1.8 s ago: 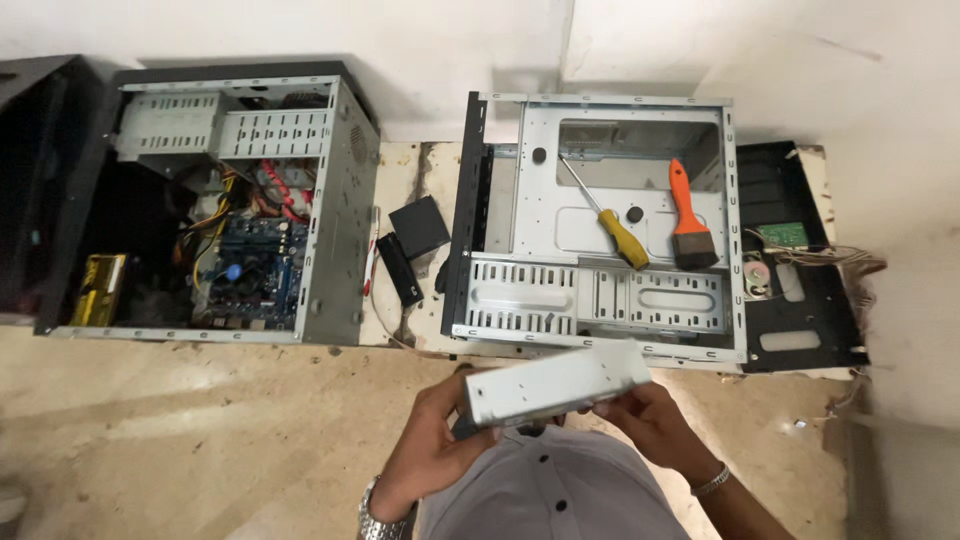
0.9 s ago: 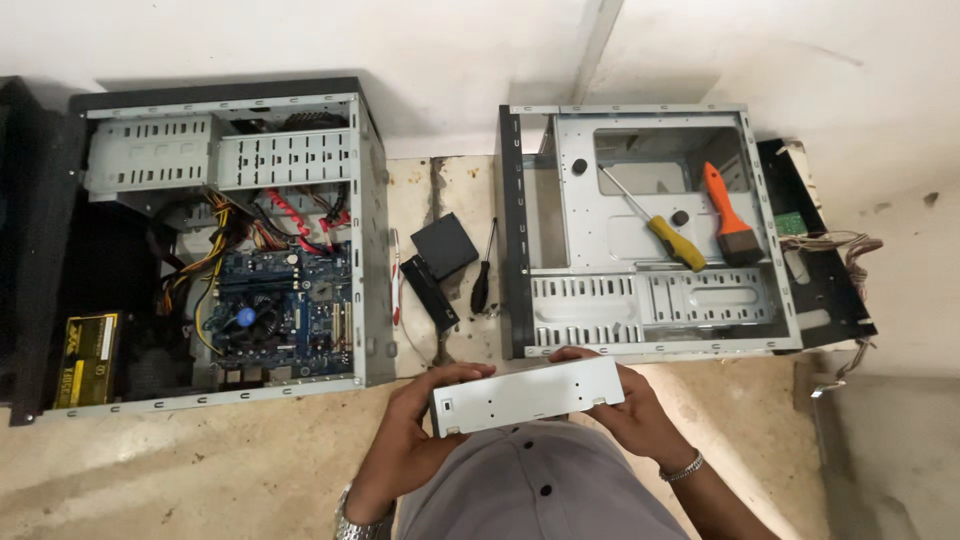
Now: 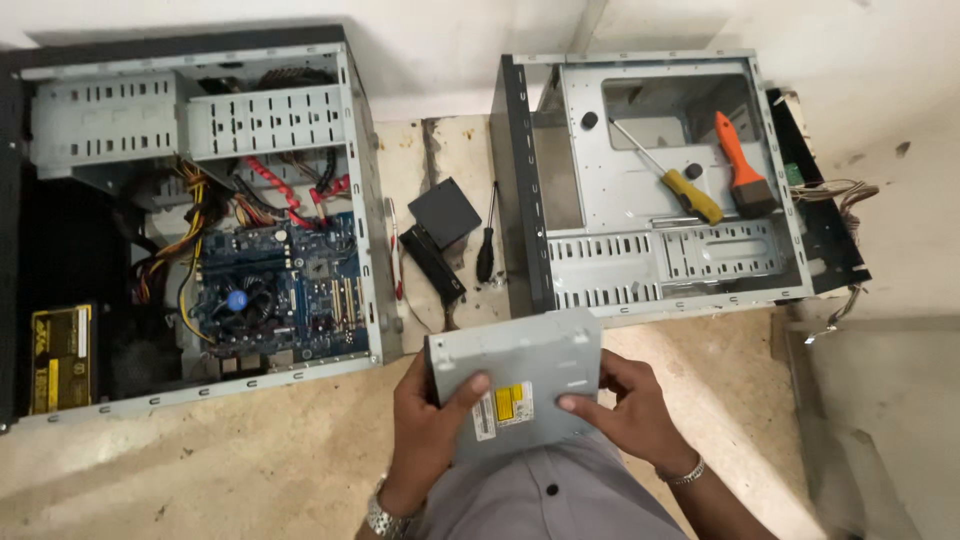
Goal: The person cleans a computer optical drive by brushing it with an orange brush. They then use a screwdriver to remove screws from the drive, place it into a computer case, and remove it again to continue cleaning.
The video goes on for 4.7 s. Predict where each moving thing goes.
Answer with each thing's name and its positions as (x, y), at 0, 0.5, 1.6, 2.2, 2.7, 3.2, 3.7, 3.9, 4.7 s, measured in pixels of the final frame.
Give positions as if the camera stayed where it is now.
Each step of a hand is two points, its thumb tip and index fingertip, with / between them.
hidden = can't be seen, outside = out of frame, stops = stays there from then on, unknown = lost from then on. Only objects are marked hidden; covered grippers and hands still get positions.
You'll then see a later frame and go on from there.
silver optical drive: (518, 387) (517, 391) (506, 378) (516, 379) (496, 349) (562, 383) (565, 432) (472, 453) (494, 419)
orange-handled brush: (742, 170) (742, 170) (742, 170) (742, 170) (742, 170) (742, 170) (742, 170) (729, 160) (621, 379)
left hand: (485, 375)/(469, 344) (478, 365)/(474, 346) (492, 407)/(451, 374) (501, 381)/(470, 347) (447, 340)/(461, 326) (494, 386)/(488, 373) (580, 499)/(538, 462) outside/(470, 478) (484, 460)/(469, 419)
right hand: (563, 398)/(558, 360) (567, 386)/(553, 374) (557, 391)/(555, 382) (562, 387)/(572, 384) (637, 323)/(613, 317) (702, 296)/(652, 300) (691, 279)/(654, 288) (713, 173)/(739, 168) (559, 408)/(570, 397)

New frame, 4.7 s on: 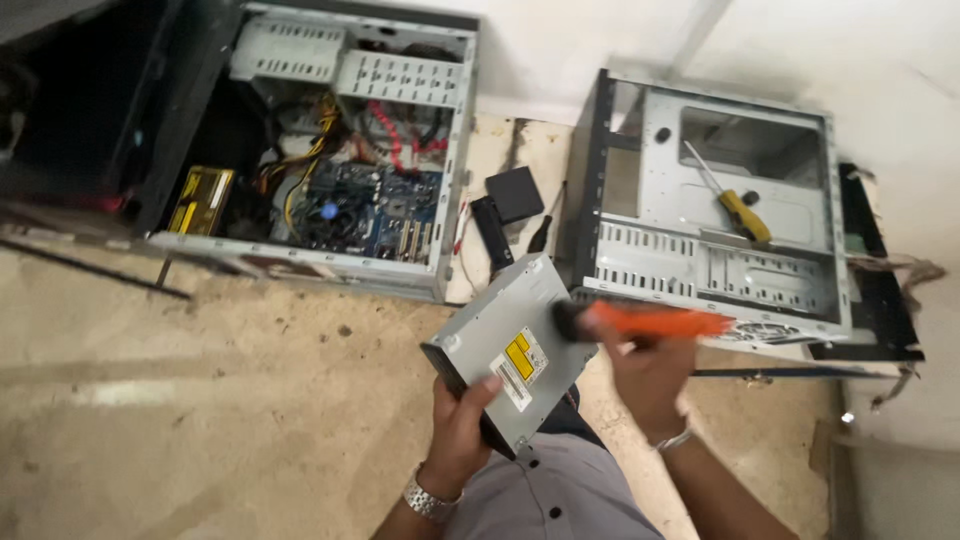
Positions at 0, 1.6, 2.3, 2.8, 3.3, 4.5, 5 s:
silver optical drive: (513, 353) (500, 337) (529, 354) (506, 352) (553, 342) (540, 334) (526, 320)
orange-handled brush: (638, 321) (593, 389) (672, 348) (686, 370) (633, 407) (583, 467) (568, 457)
left hand: (495, 380)/(490, 351) (473, 393)/(458, 337) (502, 413)/(484, 354) (451, 377)/(476, 331) (506, 345)/(511, 292) (513, 332)/(528, 312) (501, 325)/(513, 304)
right hand: (575, 338)/(588, 330) (567, 363)/(580, 357) (677, 410)/(616, 373) (685, 352)/(677, 355) (626, 386)/(635, 403) (584, 420)/(582, 411) (614, 451)/(588, 413)

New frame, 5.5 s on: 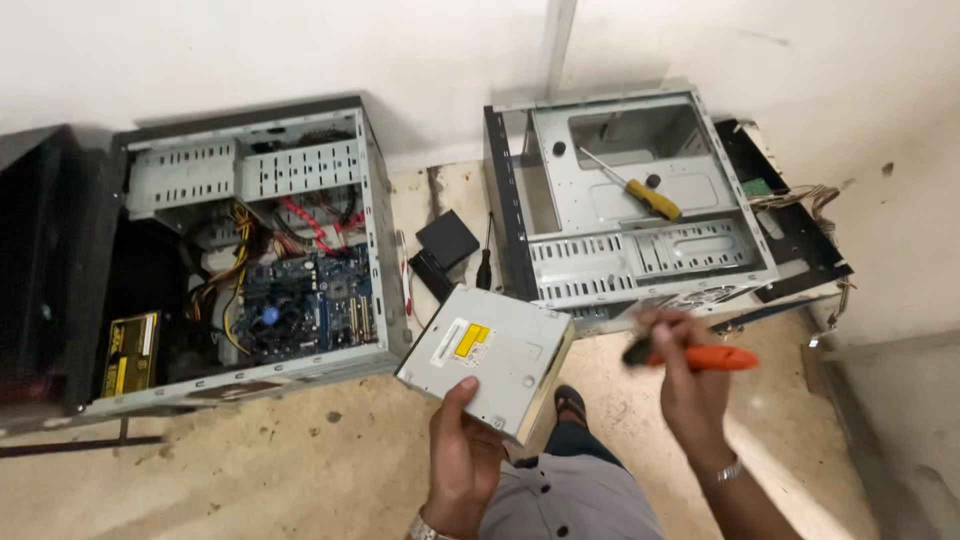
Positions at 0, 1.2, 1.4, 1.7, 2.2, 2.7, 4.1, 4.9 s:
silver optical drive: (487, 364) (498, 374) (510, 367) (512, 365) (505, 362) (509, 367) (512, 366) (521, 373)
orange-handled brush: (687, 355) (679, 374) (596, 458) (595, 477) (586, 491) (640, 437) (630, 396) (631, 394)
left hand: (474, 374)/(469, 346) (481, 386)/(486, 362) (486, 381)/(492, 359) (489, 383)/(492, 357) (493, 385)/(498, 353) (498, 387)/(503, 355) (520, 408)/(496, 377) (522, 439)/(502, 401)
right hand: (648, 324)/(640, 327) (642, 379)/(632, 356) (565, 437)/(563, 411) (567, 443)/(564, 429) (570, 450)/(570, 450) (604, 411)/(605, 398) (603, 403)/(599, 389) (591, 393)/(600, 379)

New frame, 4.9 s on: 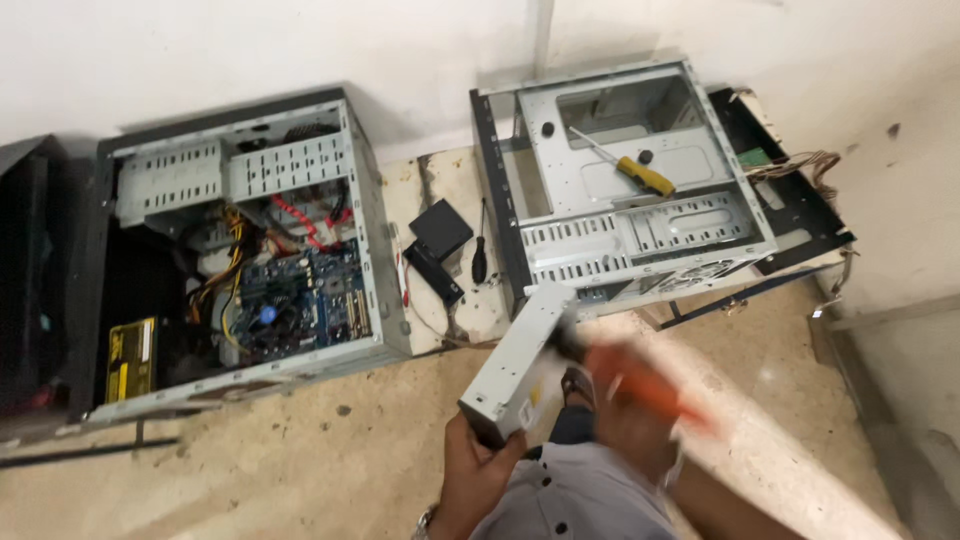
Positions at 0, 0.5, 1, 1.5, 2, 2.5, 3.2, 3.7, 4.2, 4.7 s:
silver optical drive: (519, 364) (528, 371) (530, 392) (532, 395) (535, 369) (516, 375) (511, 365) (513, 357) (490, 358) (496, 390)
orange-handled brush: (627, 378) (684, 340) (608, 397) (664, 318) (617, 358) (588, 409) (587, 407) (580, 418) (569, 470) (624, 350)
left hand: (524, 430)/(502, 393) (511, 416)/(497, 364) (487, 435)/(506, 377) (525, 436)/(540, 404) (464, 402)/(491, 352) (519, 428)/(496, 380) (516, 429)/(490, 385) (503, 445)/(484, 376) (478, 425)/(448, 369) (485, 452)/(443, 382)
right hand: (588, 379)/(595, 365) (634, 344)/(646, 352) (582, 404)/(580, 403) (667, 310)/(641, 317) (624, 347)/(605, 342) (561, 387)/(558, 374) (578, 397)/(558, 372) (535, 419)/(532, 403) (554, 445)/(550, 432) (583, 338)/(582, 324)

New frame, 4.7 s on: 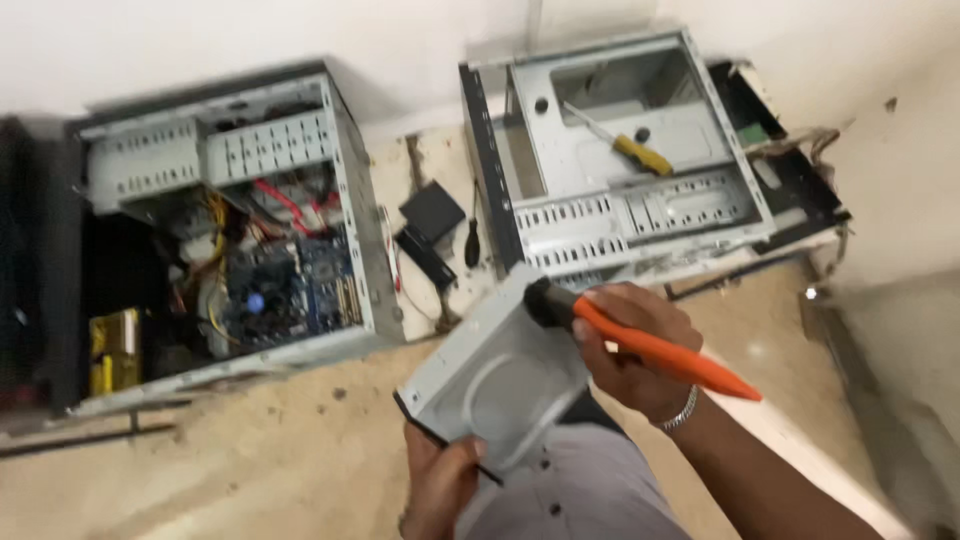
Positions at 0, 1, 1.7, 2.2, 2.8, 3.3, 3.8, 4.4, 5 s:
silver optical drive: (498, 375) (508, 337) (583, 302) (618, 294) (690, 291) (573, 330) (618, 307) (548, 349) (499, 383)
orange-handled brush: (630, 337) (648, 309) (686, 347) (723, 357) (712, 242) (713, 225) (700, 240) (614, 275) (631, 234)
left hand: (486, 436)/(444, 366) (482, 360)/(479, 334) (590, 339)/(544, 312) (640, 348)/(600, 318) (691, 338)/(666, 284) (598, 378)/(534, 372) (617, 332)/(565, 316) (548, 373)/(523, 349) (493, 400)/(466, 381)
right hand: (588, 325)/(588, 310) (610, 300)/(618, 281) (673, 345)/(660, 332) (728, 323)/(689, 314) (702, 283)/(676, 298) (743, 184)/(664, 196) (702, 254)/(674, 261) (608, 314)/(583, 320) (613, 250)/(613, 247)

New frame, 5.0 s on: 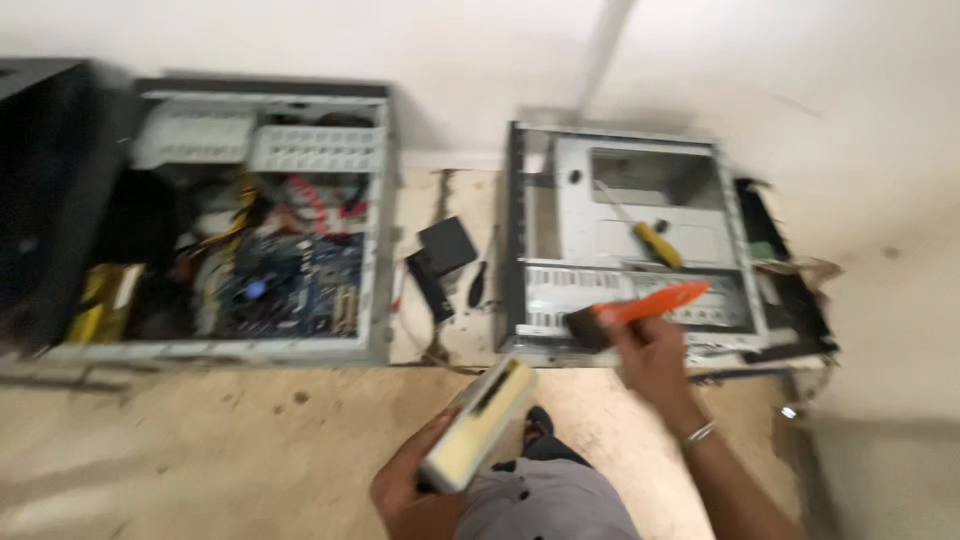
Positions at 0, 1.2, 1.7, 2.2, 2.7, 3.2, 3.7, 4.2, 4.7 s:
silver optical drive: (477, 424) (466, 454) (515, 445) (581, 505) outside outside outside outside (570, 481)
orange-handled brush: (633, 312) (721, 229) (729, 239) stops
left hand: (467, 439)/(446, 414) (453, 476)/(447, 431) (512, 445)/(492, 410) (586, 517)/(562, 471) outside outside outside (561, 536)/(579, 529) (525, 417)/(559, 434)
right hand: (613, 322)/(614, 319) (739, 232)/(749, 220) (564, 476)/(547, 438) (610, 533)/(602, 490) outside outside outside outside outside/(585, 488)

